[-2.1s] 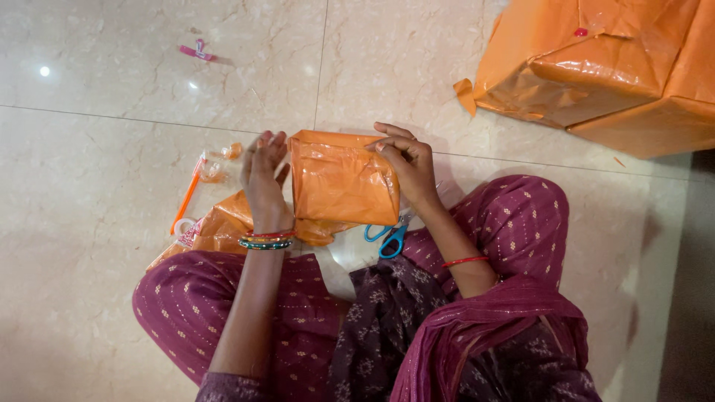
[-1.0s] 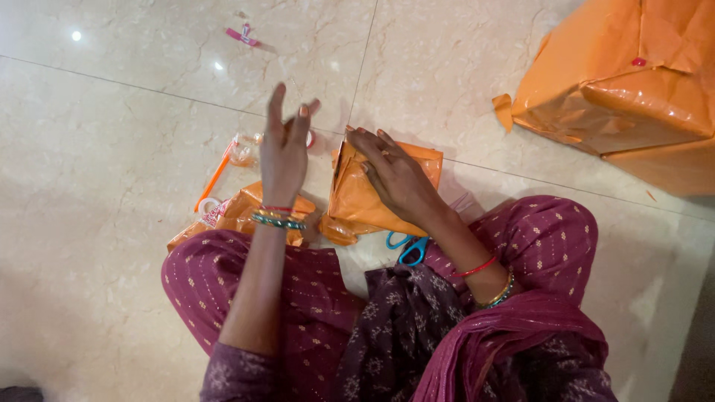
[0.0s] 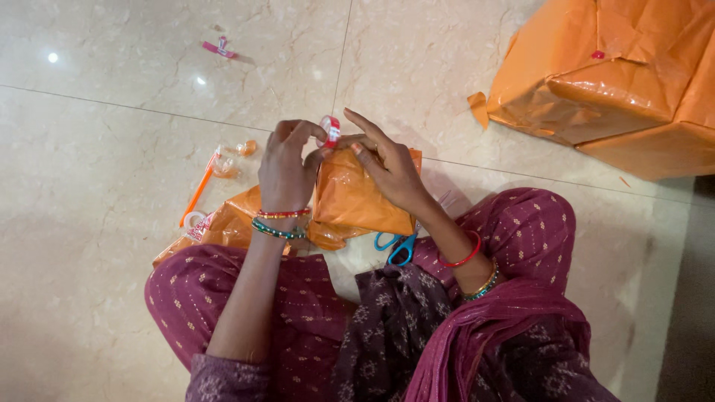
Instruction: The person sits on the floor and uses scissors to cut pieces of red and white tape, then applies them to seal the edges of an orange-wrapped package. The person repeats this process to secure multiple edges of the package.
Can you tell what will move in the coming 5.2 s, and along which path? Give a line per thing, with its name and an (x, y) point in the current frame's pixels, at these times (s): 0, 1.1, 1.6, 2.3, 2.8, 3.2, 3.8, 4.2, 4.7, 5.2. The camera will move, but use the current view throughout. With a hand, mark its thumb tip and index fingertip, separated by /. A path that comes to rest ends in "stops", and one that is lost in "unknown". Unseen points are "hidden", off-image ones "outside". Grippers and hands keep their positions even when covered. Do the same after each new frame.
red and white tape roll: (330, 131) (349, 136) (346, 133) (402, 160) (417, 120) (444, 103) (416, 117) (411, 121) (401, 131) (404, 135)
blue-handled scissors: (406, 241) (406, 241) (406, 241) (406, 241) (425, 215) (433, 246) (355, 188) (347, 169) (350, 161) (341, 157)
left hand: (321, 152)/(316, 140) (336, 151)/(338, 137) (339, 149)/(334, 135) (410, 246)/(410, 234) (403, 229)/(406, 212) (399, 255)/(405, 230) (304, 209)/(311, 171) (306, 193)/(309, 150) (308, 186)/(315, 146) (311, 175)/(319, 134)
right hand: (355, 147)/(349, 113) (368, 140)/(368, 134) (372, 139)/(369, 133) (407, 139)/(408, 137) (441, 128)/(456, 96) (454, 118)/(484, 85) (425, 139)/(448, 97) (415, 141)/(430, 103) (407, 148)/(415, 119) (413, 149)/(433, 92)

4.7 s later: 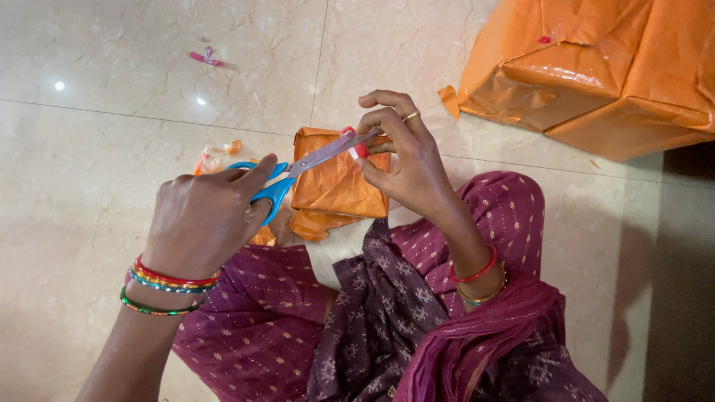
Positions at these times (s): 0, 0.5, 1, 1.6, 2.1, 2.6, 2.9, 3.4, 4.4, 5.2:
red and white tape roll: (354, 143) (357, 146) (353, 138) (330, 175) (370, 166) (397, 164) (395, 175) (391, 189) stops
blue-handled scissors: (293, 171) (285, 167) (267, 127) (273, 140) stops
left hand: (265, 198)/(271, 160) (267, 187)/(273, 148) (265, 141)/(248, 134) (324, 121)/(324, 104) (322, 123)/(321, 120) (364, 177)/(365, 128) (366, 170)/(361, 131) (364, 160)/(363, 142) (359, 153)/(360, 151) (359, 158)/(360, 154)
right hand: (361, 159)/(363, 131) (367, 159)/(378, 105) (365, 151)/(376, 84) (350, 180)/(341, 111) (386, 160)/(384, 94) (402, 129)/(385, 124) (369, 179)/(373, 155) (378, 156)/(389, 163) stops

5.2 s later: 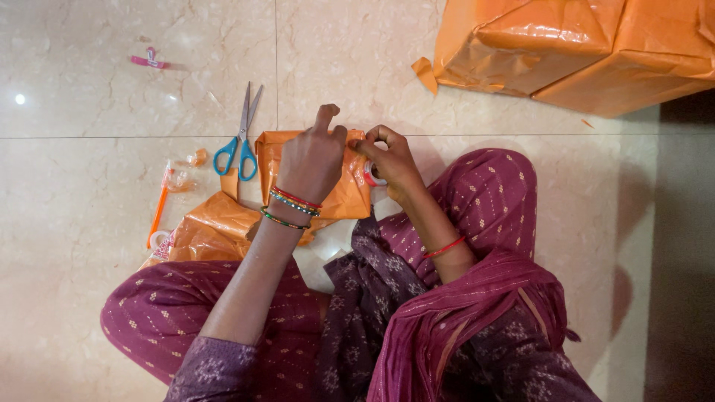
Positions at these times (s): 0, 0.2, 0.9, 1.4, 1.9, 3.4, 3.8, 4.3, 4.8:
red and white tape roll: (373, 174) (373, 175) (371, 178) (379, 174) (335, 186) (332, 189) (340, 189) stops
left hand: (333, 147)/(333, 142) (334, 143)/(333, 131) (342, 121)/(326, 127) (363, 188)/(354, 163) (331, 178)/(330, 159) (321, 181)/(328, 162) (330, 180)/(334, 162) (331, 175)/(336, 161) (336, 178)/(345, 168)
right hand: (355, 143)/(368, 149) (356, 144)/(368, 151) (355, 145)/(365, 151) (394, 134)/(386, 139) (356, 173)/(349, 166) (350, 182)/(353, 178) (368, 189)/(359, 179) (349, 183)/(350, 169) (358, 173)/(360, 172)

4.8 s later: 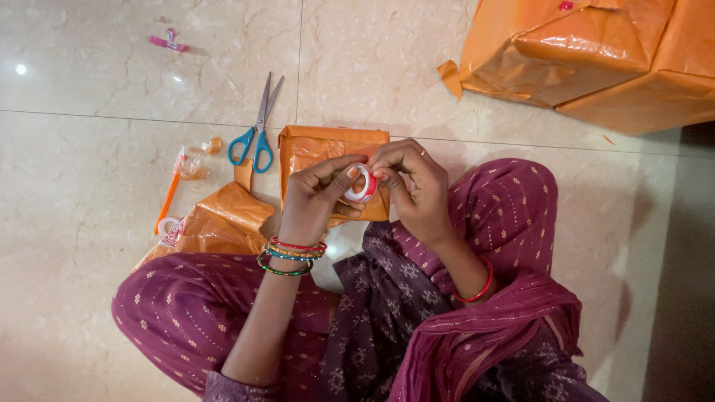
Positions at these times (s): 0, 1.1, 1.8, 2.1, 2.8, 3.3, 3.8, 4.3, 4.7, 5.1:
red and white tape roll: (359, 182) (357, 184) (350, 179) (343, 177) (363, 167) (371, 179) (362, 181) (375, 189) (394, 181) (384, 192)
left hand: (355, 171)/(363, 160) (345, 173)/(356, 167) (266, 149)/(258, 136) (263, 142)/(257, 137) (314, 154)/(311, 144) (343, 166)/(342, 163) (341, 170)/(340, 163) (260, 146)/(255, 136) (278, 152)/(262, 145) (267, 136)/(247, 131)
right hand: (379, 167)/(381, 166) (389, 168)/(393, 166) (379, 179)/(400, 152) (358, 190)/(360, 165) (350, 185)/(355, 139) (356, 182)/(363, 149) (360, 186)/(360, 165) (377, 187)/(366, 164) (407, 168)/(376, 154) (405, 204)/(370, 160)

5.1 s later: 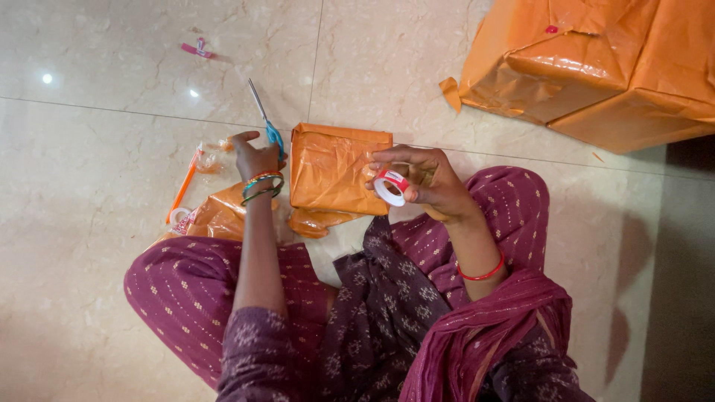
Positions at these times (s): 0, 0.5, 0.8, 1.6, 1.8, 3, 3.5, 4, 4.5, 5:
red and white tape roll: (391, 186) (429, 176) (444, 174) (431, 210) (431, 209) (379, 179) (349, 182) (346, 187) stops
blue-handled scissors: (269, 127) (333, 196) (349, 226) (354, 242) (354, 241) (274, 169) (268, 160) stops
left hand: (279, 139)/(260, 134) (342, 226)/(346, 191) (339, 259)/(338, 234) (343, 275)/(353, 248) (343, 273)/(351, 247) (274, 182)/(260, 174) (337, 183)/(332, 172) (335, 195)/(333, 182) stops
right hand: (410, 196)/(379, 158) (451, 179)/(412, 146) (470, 178)/(428, 144) (454, 227)/(408, 190) (456, 224)/(409, 188) (384, 203)/(374, 139) (346, 203)/(344, 158) (339, 209)/(342, 153) stops

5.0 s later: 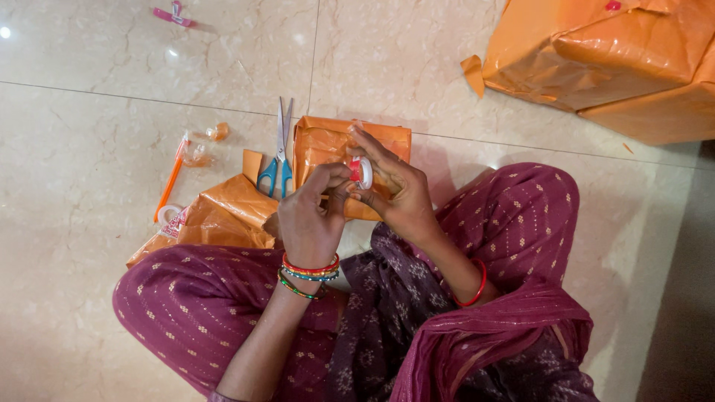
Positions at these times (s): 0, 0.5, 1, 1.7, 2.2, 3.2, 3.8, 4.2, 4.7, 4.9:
red and white tape roll: (360, 172) (359, 172) (357, 175) (358, 174) (362, 173) (353, 191) (367, 161) (349, 129) stops
left hand: (346, 183)/(344, 171) (347, 180)/(341, 168) (342, 181)/(338, 173) (342, 186)/(335, 172) (351, 189)/(351, 181) (307, 157)/(306, 153) (288, 140)/(286, 132) (302, 140)/(292, 117) (293, 137)/(280, 122) (289, 130)/(292, 131)
right hand: (351, 196)/(358, 131) (348, 195)/(357, 130) (349, 197)/(356, 132) (348, 196)/(360, 130) (349, 199)/(365, 126) (350, 215)/(356, 126) (363, 169)/(363, 118) (349, 131)/(346, 103) (337, 141)/(363, 86) (338, 139)/(367, 85)

